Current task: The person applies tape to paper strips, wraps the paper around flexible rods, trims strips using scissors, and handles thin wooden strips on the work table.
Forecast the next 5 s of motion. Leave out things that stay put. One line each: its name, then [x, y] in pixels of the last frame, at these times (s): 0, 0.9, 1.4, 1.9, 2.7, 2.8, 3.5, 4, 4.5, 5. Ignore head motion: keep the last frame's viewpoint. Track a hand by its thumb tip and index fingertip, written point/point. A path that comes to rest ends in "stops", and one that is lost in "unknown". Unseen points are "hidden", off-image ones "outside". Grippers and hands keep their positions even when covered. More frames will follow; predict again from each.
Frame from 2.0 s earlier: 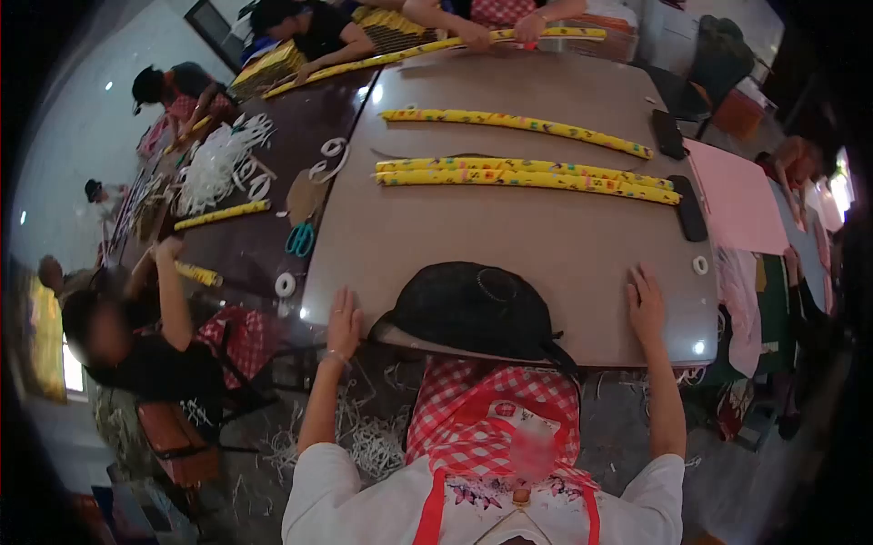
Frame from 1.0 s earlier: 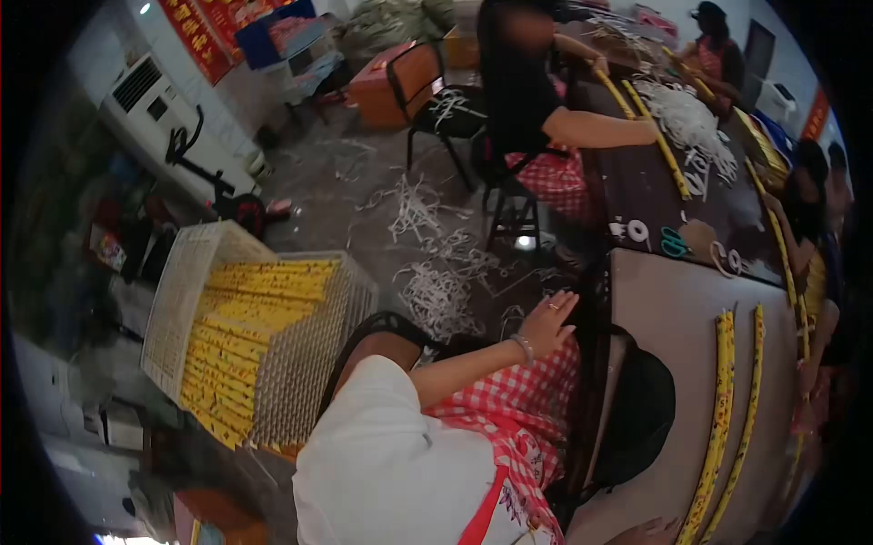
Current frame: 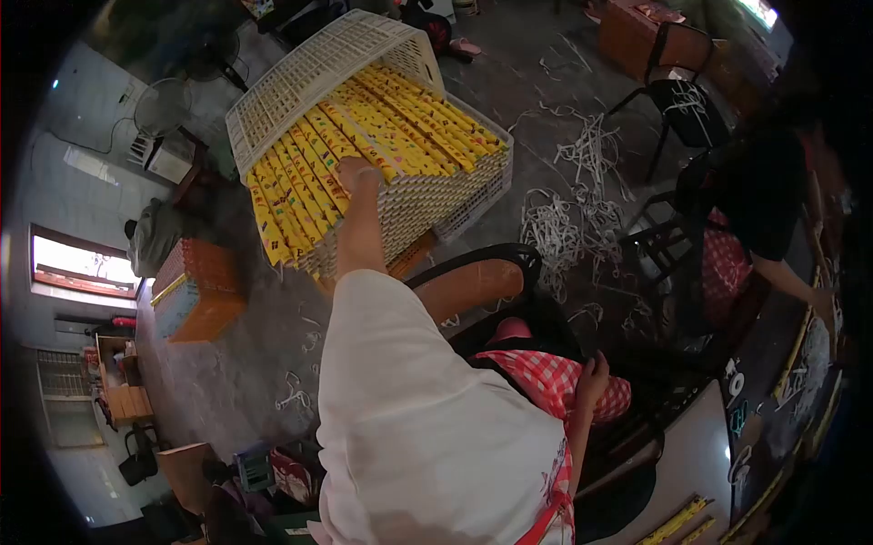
yellow patterned paper-wrapped rod: [340, 143] [449, 217] [707, 246] [747, 503] outside outside [600, 544] outside outside outside
left hand: [365, 176]/[354, 178] [558, 293]/[560, 280] [638, 471]/[658, 453] outside outside [623, 540]/[624, 544] [628, 534]/[631, 539] [618, 534]/[618, 539] [616, 527]/[620, 536] [617, 535]/[623, 533]
right hand: [594, 359]/[601, 350] [594, 360]/[603, 351] [689, 439]/[699, 426] outside outside outside outside outside outside outside

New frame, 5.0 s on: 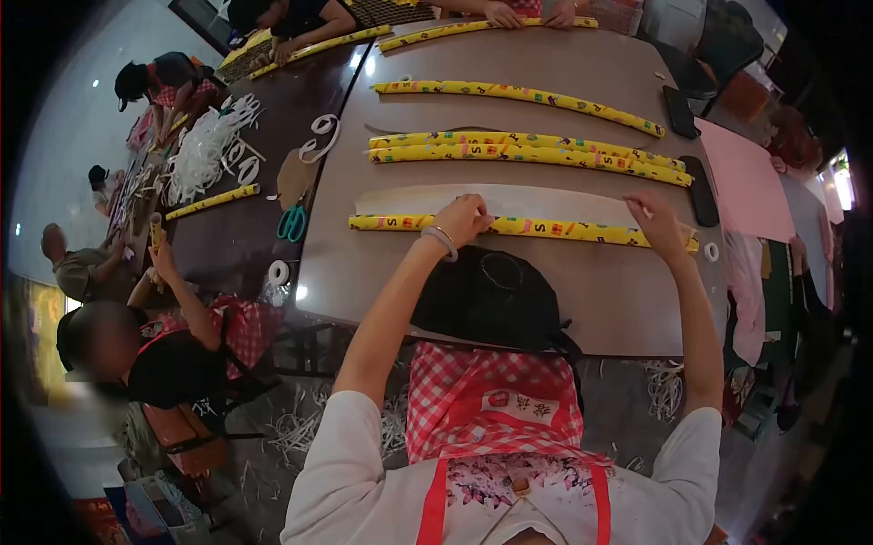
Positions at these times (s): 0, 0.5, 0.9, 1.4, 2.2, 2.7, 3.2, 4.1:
yellow patterned paper-wrapped rod: [529, 228] [545, 229] [532, 238] [534, 252] [530, 249] [498, 253] stops
small white tape roll: [711, 251] [711, 252] [714, 252] [659, 259] [611, 249] [525, 277] [507, 356] [493, 240]
left hand: [483, 218]/[475, 212] [489, 217]/[482, 208] [488, 230]/[483, 226] [489, 243]/[487, 240] [488, 236]/[491, 233] [505, 304]/[496, 279] [406, 361]/[398, 355] [341, 259]/[340, 256]
right hand: [628, 203]/[625, 197] [713, 267]/[717, 256] [709, 258]/[714, 252] [661, 272]/[666, 262] [616, 268]/[619, 254] [515, 308]/[522, 290] [470, 392]/[499, 365] [478, 236]/[482, 239]

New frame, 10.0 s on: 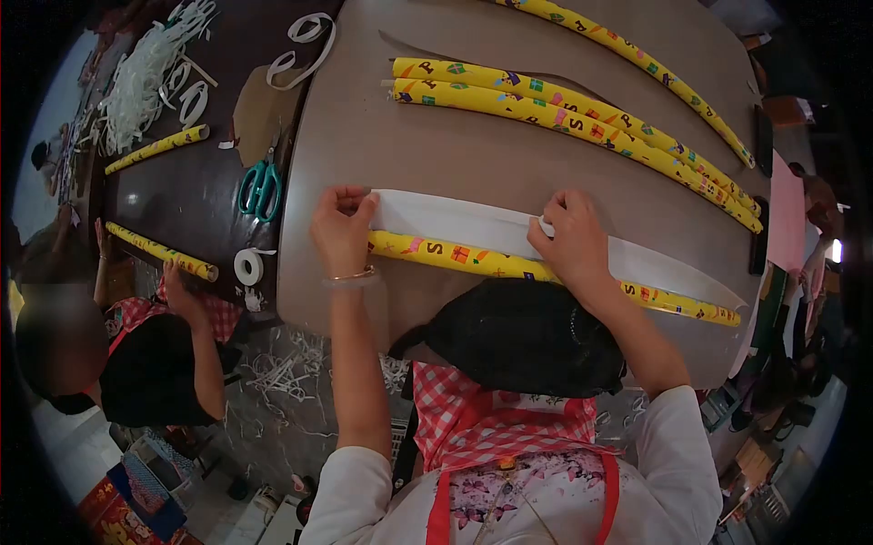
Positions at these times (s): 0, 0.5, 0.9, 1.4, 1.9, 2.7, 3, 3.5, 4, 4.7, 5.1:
small white tape roll: [546, 226] [544, 225] [542, 225] [541, 221] [541, 222] [674, 283] [674, 275] [667, 263] stops
left hand: [370, 195]/[355, 194] [373, 194]/[357, 193] [370, 194]/[344, 186] [373, 193]/[366, 184] [511, 214]/[500, 205] stops
right hand: [538, 223]/[548, 220] [537, 223]/[547, 221] [535, 224]/[545, 220] [533, 226]/[543, 220] [533, 223]/[546, 217] [661, 281]/[676, 277] [663, 272]/[669, 265] [655, 260]/[663, 257] stops

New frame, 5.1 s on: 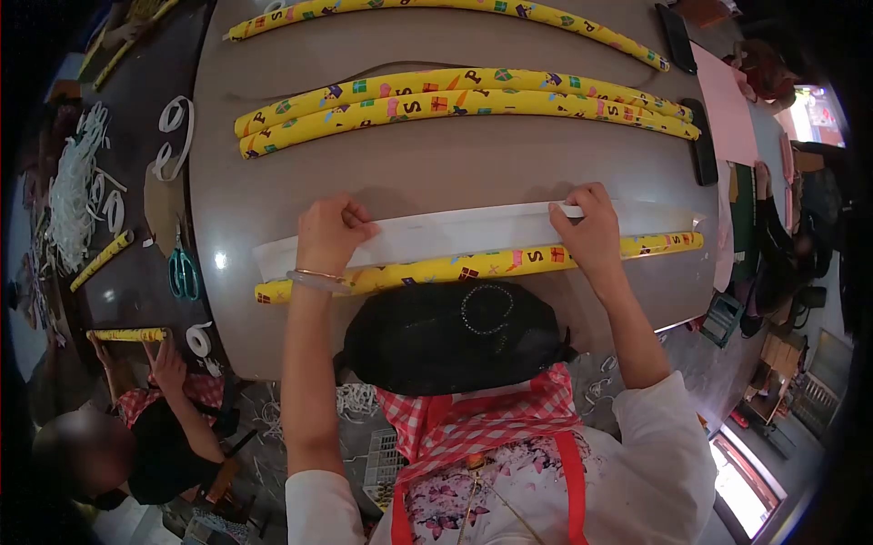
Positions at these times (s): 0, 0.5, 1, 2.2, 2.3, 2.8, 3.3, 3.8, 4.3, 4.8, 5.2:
small white tape roll: [572, 211] [569, 211] [567, 211] [565, 208] [564, 209] [562, 210] [645, 219] [687, 215] [679, 208] stops
left hand: [375, 230]/[363, 221] [373, 230]/[362, 221] [374, 229]/[361, 221] [410, 218]/[395, 207] [406, 218]/[393, 206] [537, 200]/[532, 190] stops
right hand: [556, 210]/[569, 206] [553, 209]/[569, 207] [552, 209]/[567, 206] [554, 208]/[569, 200] [554, 209]/[569, 201] [554, 209]/[571, 200] [631, 223]/[646, 216] [677, 213]/[681, 211] [672, 209]/[676, 208] [668, 207]/[674, 202] [667, 206]/[672, 201]

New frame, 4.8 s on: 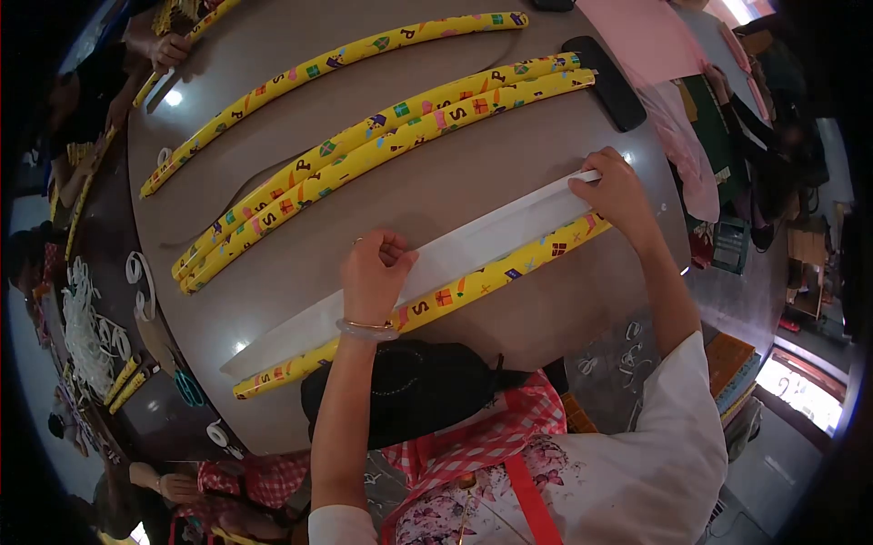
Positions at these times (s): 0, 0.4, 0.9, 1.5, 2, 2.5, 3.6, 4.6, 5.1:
small white tape roll: [588, 176] [586, 175] [585, 176] [582, 178] [581, 180] [606, 176] [631, 156] stops
left hand: [414, 256]/[400, 248] [412, 255]/[399, 246] [412, 255]/[399, 247] [410, 258]/[407, 249] [562, 178]/[559, 166] stops
right hand: [579, 182]/[588, 171] [577, 182]/[585, 171] [574, 182]/[583, 170] [571, 185]/[580, 173] [572, 190]/[583, 174] [592, 185]/[605, 173] [624, 163]/[635, 157] stops

